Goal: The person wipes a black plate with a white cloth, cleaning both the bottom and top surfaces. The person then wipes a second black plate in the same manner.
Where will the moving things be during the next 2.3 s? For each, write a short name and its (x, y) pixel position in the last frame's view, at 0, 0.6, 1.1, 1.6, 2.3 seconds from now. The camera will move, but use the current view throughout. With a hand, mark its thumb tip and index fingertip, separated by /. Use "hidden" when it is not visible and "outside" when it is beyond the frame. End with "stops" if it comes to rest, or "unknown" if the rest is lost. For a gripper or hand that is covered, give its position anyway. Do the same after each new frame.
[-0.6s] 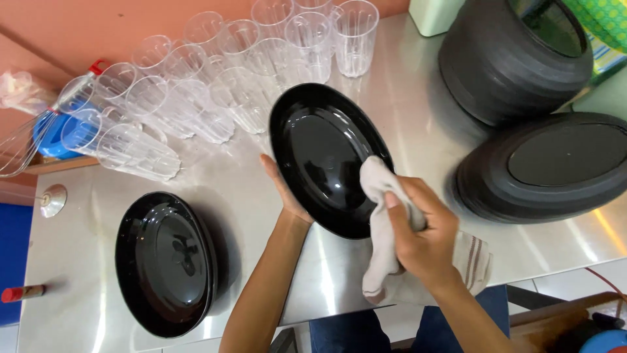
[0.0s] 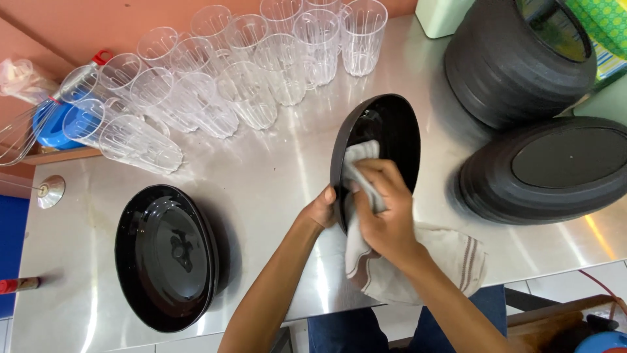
black oval plate: (376, 162) (344, 153) (340, 158) (369, 150) (368, 157)
white cloth with brown stripes: (392, 245) (393, 246) (371, 261) (379, 257) (390, 259)
left hand: (331, 194)/(362, 181) (282, 164)/(334, 138) (287, 164)/(343, 152) (307, 170)/(363, 163) (318, 168)/(357, 158)
right hand: (356, 181)/(348, 173) (346, 187)/(345, 183) (307, 209)/(297, 211) (336, 195)/(339, 188) (363, 187)/(361, 180)

